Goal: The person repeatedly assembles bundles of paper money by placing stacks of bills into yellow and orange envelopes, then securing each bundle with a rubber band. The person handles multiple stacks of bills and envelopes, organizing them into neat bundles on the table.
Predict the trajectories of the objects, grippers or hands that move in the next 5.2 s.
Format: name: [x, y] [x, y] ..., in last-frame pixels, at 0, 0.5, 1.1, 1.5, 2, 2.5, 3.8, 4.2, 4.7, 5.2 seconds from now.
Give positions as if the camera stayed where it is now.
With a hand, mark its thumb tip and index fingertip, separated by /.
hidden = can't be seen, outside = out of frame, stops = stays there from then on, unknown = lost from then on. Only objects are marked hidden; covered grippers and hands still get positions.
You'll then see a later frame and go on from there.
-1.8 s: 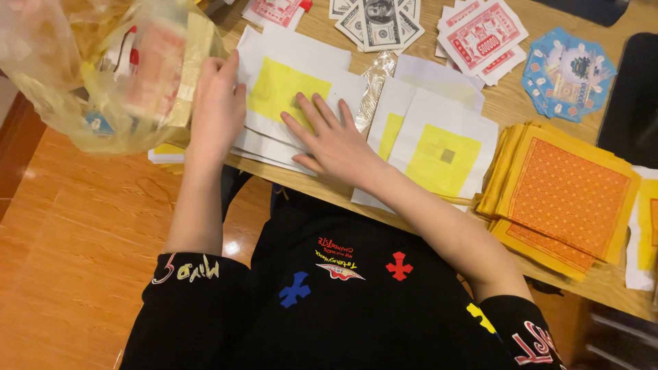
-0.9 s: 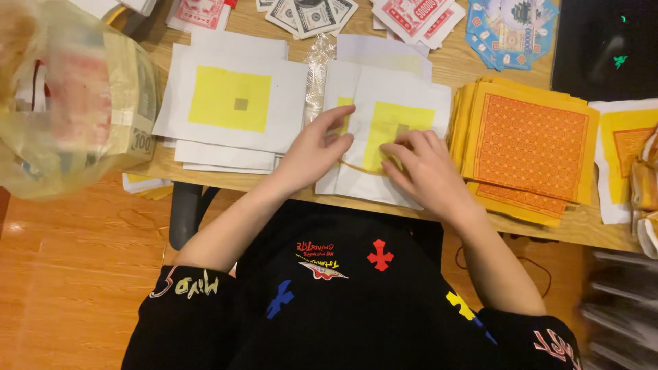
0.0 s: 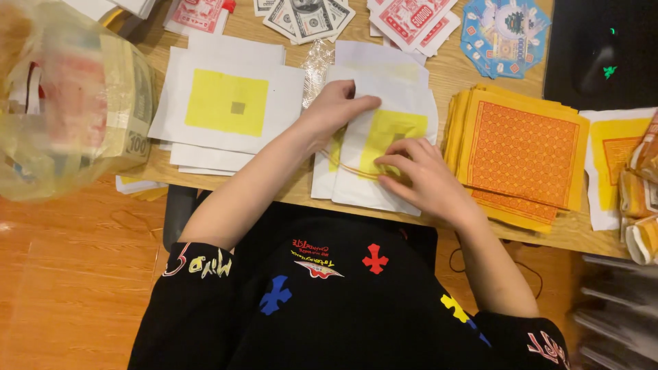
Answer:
white joss paper stack with yellow square: [391, 139] [387, 78] [413, 123] [413, 130] [427, 133] [427, 97] [410, 146] [413, 146] [408, 149] [408, 150]
left hand: [381, 101]/[367, 105] [349, 48]/[355, 39] [436, 135]/[438, 68] [444, 153]/[436, 52] [383, 102]/[342, 31] [422, 142]/[427, 72] [421, 126]/[417, 64] [423, 134]/[418, 69] [415, 129]/[413, 78] [415, 128]/[414, 80]
right hand: [380, 180]/[377, 165] [427, 161]/[419, 159] [424, 170]/[456, 86] [416, 158]/[396, 117] [474, 138]/[475, 115] [423, 138]/[442, 80] [426, 130]/[425, 137] [429, 131]/[432, 140] [423, 135]/[417, 120] [419, 137]/[418, 131]

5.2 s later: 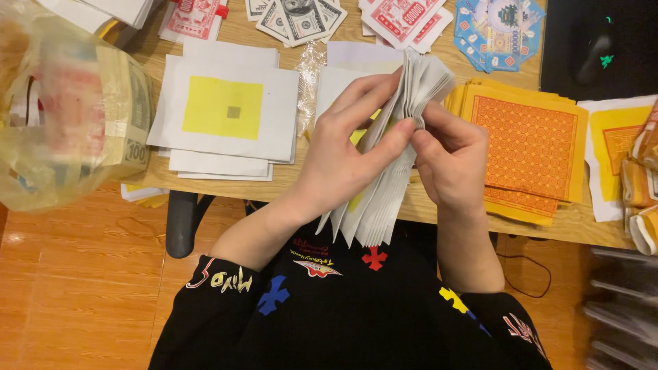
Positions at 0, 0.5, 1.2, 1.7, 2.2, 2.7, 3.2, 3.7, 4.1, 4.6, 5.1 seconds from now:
white joss paper stack with yellow square: [403, 146] [404, 146] [426, 143] [421, 112] [238, 104] [231, 99] stops
white joss paper stack with yellow square: [331, 92] [331, 92] [331, 92] [331, 92] [331, 92] [331, 92] [331, 92] [331, 92] [362, 123] [368, 118] [372, 121]
thin yellow binding strap: [311, 157] [311, 157] [311, 157] [311, 157] [311, 157] [311, 157] [311, 157] [361, 159] [363, 148] [377, 133] [377, 122]
left hand: [407, 124]/[405, 76] [399, 121]/[400, 76] [182, 45]/[201, 33] [184, 62]/[181, 53] [186, 69]/[170, 47] [176, 84]/[139, 52] [347, 191]/[352, 173] [372, 196]/[374, 187] [375, 204]/[385, 169] [360, 158]/[372, 145] [348, 144]/[357, 129]
right hand: [413, 132]/[413, 127] [412, 134]/[418, 109] [487, 127]/[499, 98] [465, 82]/[468, 59] [226, 163]/[215, 128] [267, 160]/[257, 143] [414, 133]/[414, 138] [416, 192]/[414, 179] [409, 182]/[405, 174] [431, 152]/[425, 143] [395, 144]/[391, 136]

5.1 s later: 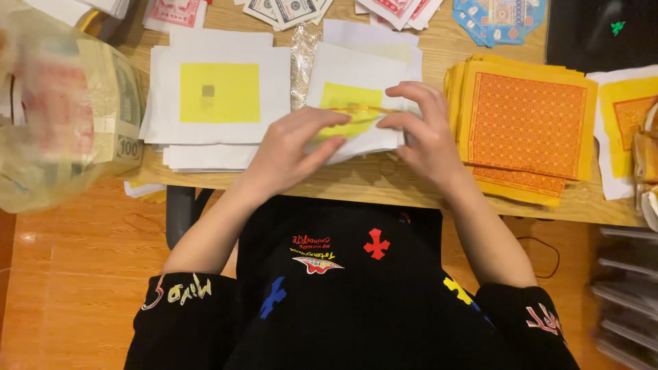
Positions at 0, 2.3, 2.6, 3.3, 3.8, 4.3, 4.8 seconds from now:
white joss paper stack with yellow square: [355, 108] hidden [528, 91] [457, 117] [420, 94] [440, 120] [437, 125]
thin yellow binding strap: [360, 109] [163, 218] [120, 209] hidden hidden hidden hidden
plain white wrapper sheet: [378, 41] [160, 230] [142, 227] hidden hidden hidden hidden
left hand: [337, 132]/[346, 116] [118, 231]/[112, 226] [119, 238]/[113, 241] [324, 192]/[320, 107] [400, 100]/[401, 100] [438, 128]/[444, 53] [428, 121]/[441, 70]

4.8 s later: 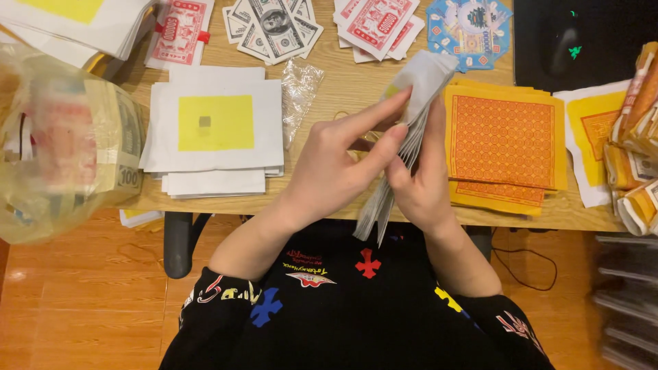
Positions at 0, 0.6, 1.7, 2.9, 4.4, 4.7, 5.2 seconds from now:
white joss paper stack with yellow square: [407, 139] [404, 141] [403, 139] [448, 144] [229, 128] [215, 121] [215, 118]
left hand: [400, 135]/[408, 92] [408, 142]/[407, 96] [405, 153]/[405, 94] [150, 85]/[156, 56] [160, 111]/[142, 99] [159, 101]/[125, 71] [179, 107]/[173, 96]
right hand: [390, 147]/[429, 94] [379, 153]/[425, 98] [383, 151]/[416, 90] [491, 138]/[490, 154] [215, 155]/[180, 139] [203, 142]/[174, 133] [187, 173]/[179, 141]

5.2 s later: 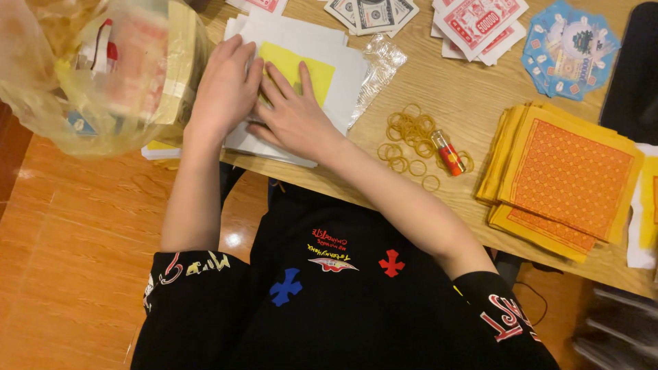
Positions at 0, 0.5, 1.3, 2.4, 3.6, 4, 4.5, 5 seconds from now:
white joss paper stack with yellow square: [291, 80] [297, 85] [296, 83] [294, 78] [495, 150] [490, 147] [499, 170] [479, 201]
orange patterned joss paper stack: [568, 172] [568, 172] [576, 169] [559, 184] [644, 130] [624, 133] [480, 89] [506, 181]
left hand: [260, 59]/[253, 46] [290, 69]/[293, 52] [266, 126]/[305, 92] [279, 118]/[311, 83] [507, 109]/[488, 124] [502, 115]/[494, 113] [499, 151]/[465, 167] [445, 185]/[467, 160]
right hand: [247, 130]/[247, 94] [447, 169]/[445, 142] [551, 216]/[556, 176] [578, 213]/[580, 183] [585, 167]/[578, 124] [533, 149]/[567, 118] [624, 210]/[604, 132] [581, 225]/[506, 177]

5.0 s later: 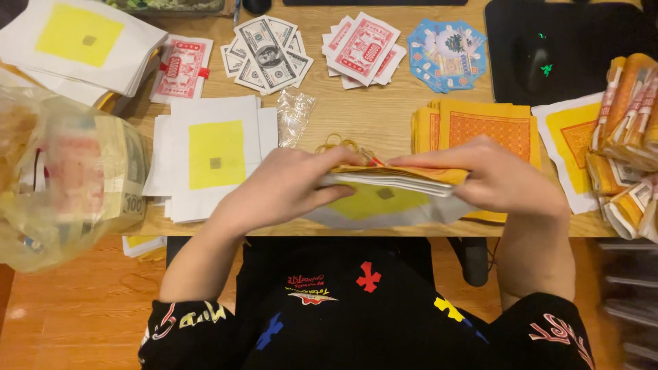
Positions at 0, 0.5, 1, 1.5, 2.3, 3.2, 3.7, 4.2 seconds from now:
white joss paper stack with yellow square: [386, 195] [383, 162] [396, 200] [378, 163] [335, 138] [327, 151] hidden hidden
orange patterned joss paper stack: [396, 172] [392, 111] [404, 191] [355, 155] [313, 138] [305, 146] [327, 152] [333, 152]
blue paper banknote: hidden hidden hidden hidden [447, 53] [457, 22] [319, 153] [325, 155]
left hand: [349, 191]/[359, 165] [334, 163]/[340, 137] [312, 203]/[338, 188] [335, 138]/[358, 138] [310, 139]/[314, 126] [301, 138]/[306, 124] [321, 146]/[326, 126] [323, 143]/[317, 120]
right hand: [468, 187]/[394, 168] [443, 157]/[439, 125] [450, 171]/[432, 162] [420, 56]/[393, 45] [396, 56]/[396, 53] [471, 35]/[474, 28] [344, 164]/[330, 174] [344, 169]/[327, 173]

